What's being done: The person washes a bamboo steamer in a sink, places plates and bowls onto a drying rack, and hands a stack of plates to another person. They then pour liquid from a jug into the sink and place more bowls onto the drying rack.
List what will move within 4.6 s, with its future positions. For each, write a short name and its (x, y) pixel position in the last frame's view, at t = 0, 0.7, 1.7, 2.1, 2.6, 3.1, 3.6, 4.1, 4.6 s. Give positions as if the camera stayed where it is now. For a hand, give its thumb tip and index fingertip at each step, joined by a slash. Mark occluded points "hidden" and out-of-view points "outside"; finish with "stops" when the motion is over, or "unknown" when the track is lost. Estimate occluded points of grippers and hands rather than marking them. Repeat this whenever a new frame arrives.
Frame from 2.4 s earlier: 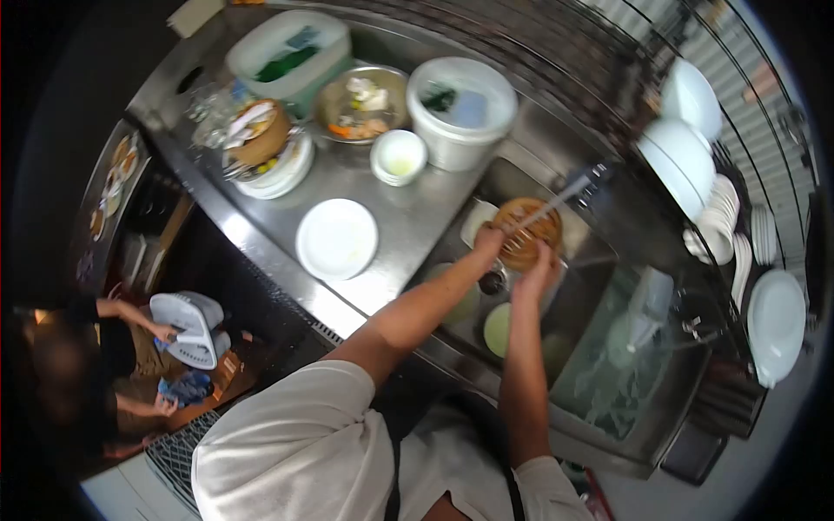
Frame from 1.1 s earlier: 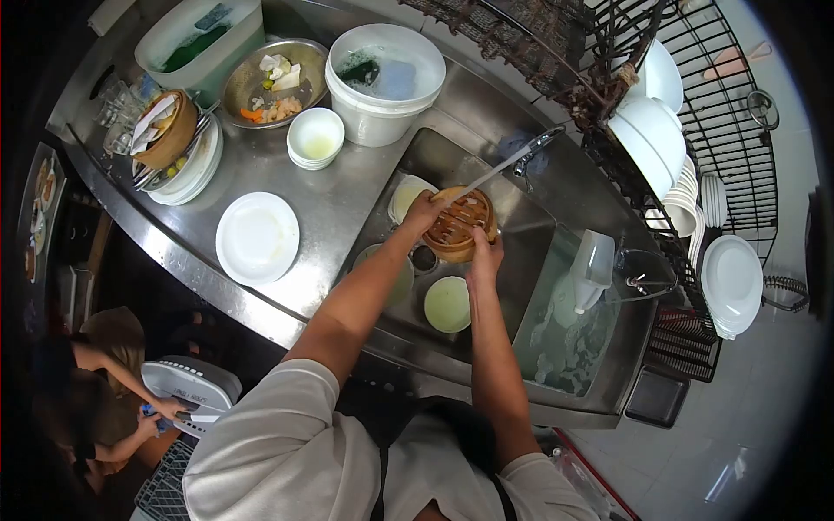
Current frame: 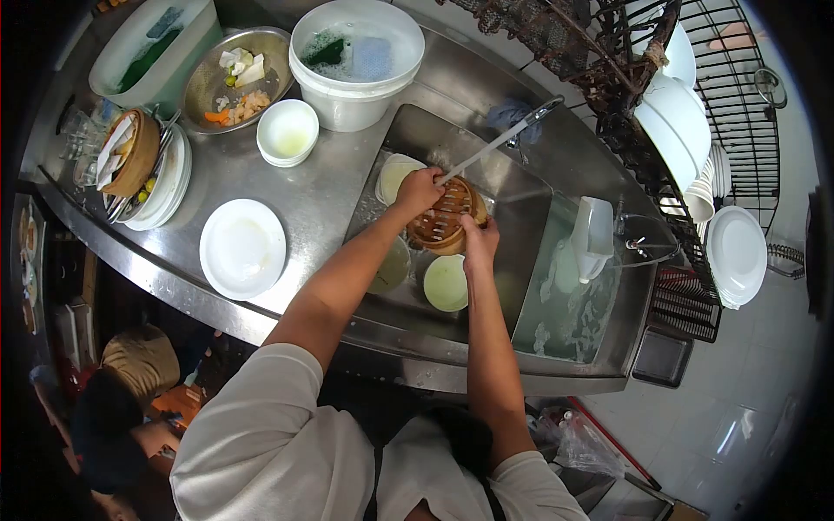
round bamboo steamer: (447, 215) (452, 210) (457, 193) (437, 196) (448, 201) (441, 202) (434, 184) (453, 174) (433, 171)
left hand: (449, 187)/(442, 173) (440, 190)/(437, 170) (437, 181)/(438, 189) (445, 180)/(415, 161) (428, 172)/(439, 175) (422, 173)/(433, 178) (407, 159)/(423, 163) (420, 143)/(439, 149) (420, 143)/(419, 159)
right hand: (464, 214)/(475, 209) (471, 206)/(482, 199) (458, 198)/(478, 194) (446, 214)/(433, 210) (467, 215)/(484, 205) (449, 221)/(442, 210) (448, 226)/(443, 215) (442, 222)/(444, 197) (440, 224)/(442, 197)

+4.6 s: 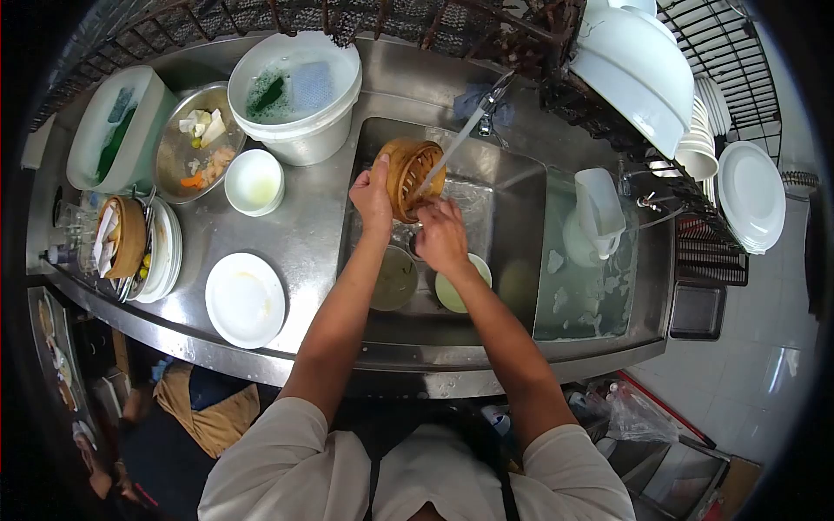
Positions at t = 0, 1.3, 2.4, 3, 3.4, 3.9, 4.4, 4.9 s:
round bamboo steamer: (410, 180) (419, 179) (553, 167) stops
left hand: (383, 158)/(387, 174) (240, 276)/(222, 265) (383, 339)/(361, 336) (520, 381)/(510, 371) (509, 434)/(493, 432) (522, 466)/(511, 469) unknown
right hand: (427, 234)/(422, 207) (423, 207)/(422, 193) (588, 290)/(589, 281) (637, 356)/(638, 352) (644, 348)/(644, 347) stops

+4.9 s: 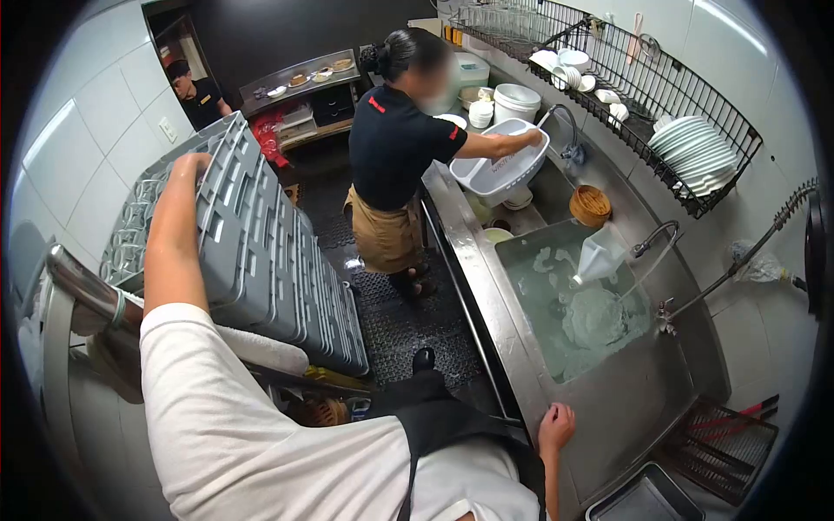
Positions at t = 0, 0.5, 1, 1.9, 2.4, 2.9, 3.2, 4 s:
left hand: (222, 155)/(213, 159) (226, 137)/(216, 140) (218, 128)/(213, 130) (219, 156)/(224, 158) (217, 155)/(221, 156) (221, 141)/(216, 142) (223, 149)/(214, 151) (220, 157)/(214, 159)
right hand: (552, 407)/(553, 406) (565, 417)/(565, 418) stops

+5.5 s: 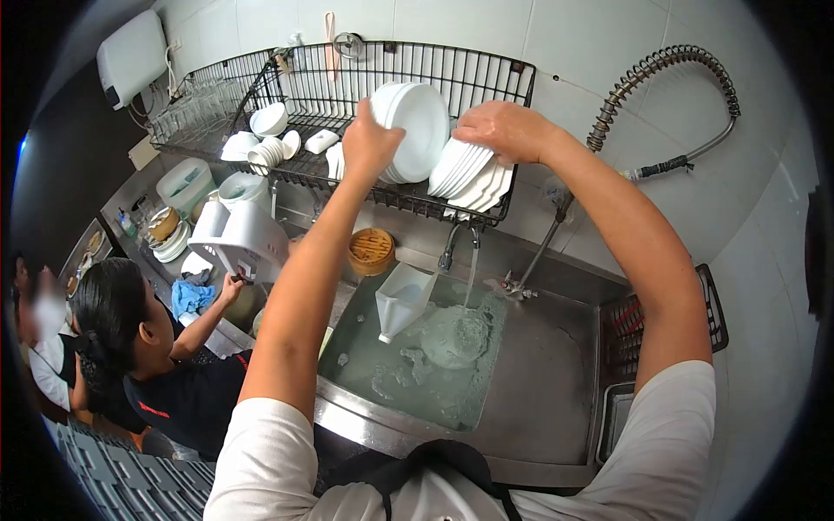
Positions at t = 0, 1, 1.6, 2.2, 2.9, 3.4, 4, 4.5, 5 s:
stack of white plates: (409, 132) (183, 109) hidden hidden (97, 459) stops
stack of white plates: (461, 164) (661, 253) (627, 421) (604, 335) (41, 353) (86, 376) (89, 391) (87, 400) (87, 400)
left hand: (398, 131)/(367, 102) (147, 124)/(152, 98) unknown
right hand: (489, 144)/(471, 138) (663, 289)/(674, 277) (588, 439)/(591, 423) (629, 376)/(616, 349) (42, 351)/(46, 325) (87, 367)/(91, 356) (77, 366)/(104, 374) (111, 449)/(129, 466) (408, 456)/(413, 462)

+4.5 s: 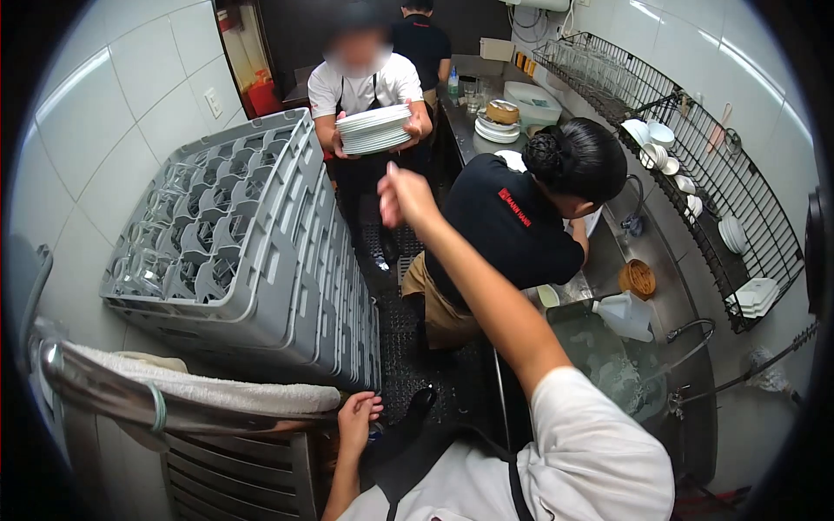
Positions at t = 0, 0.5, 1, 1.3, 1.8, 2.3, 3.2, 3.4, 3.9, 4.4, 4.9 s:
left hand: (368, 400)/(371, 394) (366, 400)/(371, 399) (440, 413)/(439, 397) (420, 416)/(420, 401) (422, 400)/(418, 393) (388, 430)/(385, 426) (389, 439)/(387, 437) (393, 436)/(392, 433) (393, 437)/(390, 435) (385, 437)/(383, 433) (400, 392)/(398, 392)
right hand: (394, 169)/(385, 195) (539, 420)/(534, 427) (571, 454)/(568, 458) (575, 480)/(575, 482) (563, 482)/(565, 486) (566, 479)/(566, 486) (569, 474)/(568, 483) stops

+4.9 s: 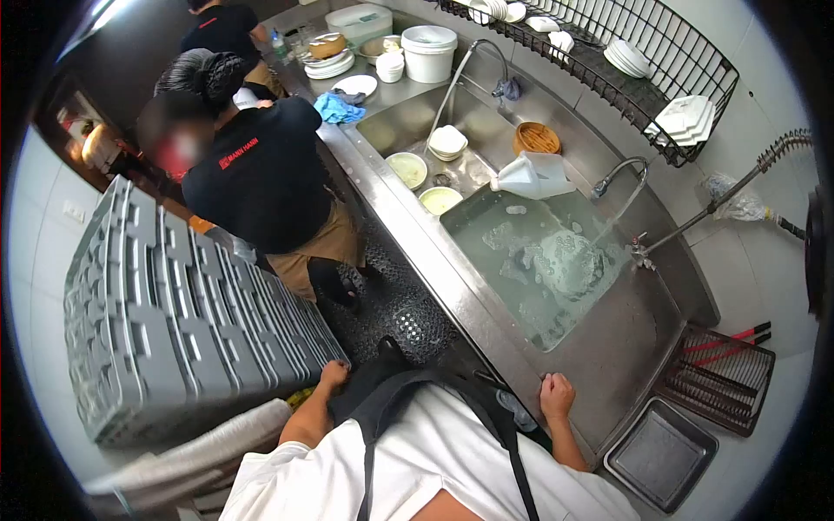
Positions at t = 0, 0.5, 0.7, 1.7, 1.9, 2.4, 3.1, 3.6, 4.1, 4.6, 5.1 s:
left hand: (348, 364)/(347, 365) (382, 209)/(383, 207) (391, 182)/(390, 182) (443, 187)/(443, 187) (443, 188)/(443, 189) (443, 187)/(443, 187) (447, 182)/(444, 183) (400, 217)/(402, 214) (257, 241)/(259, 244) (244, 219)/(242, 221) (379, 224)/(393, 237)
right hand: (549, 377)/(551, 385) (552, 375)/(553, 383) (551, 369)/(552, 377) (458, 174)/(464, 177) (458, 175)/(464, 178) (459, 175)/(464, 178) (459, 179)/(462, 181) (536, 337)/(544, 333) (547, 362)/(554, 360) stops

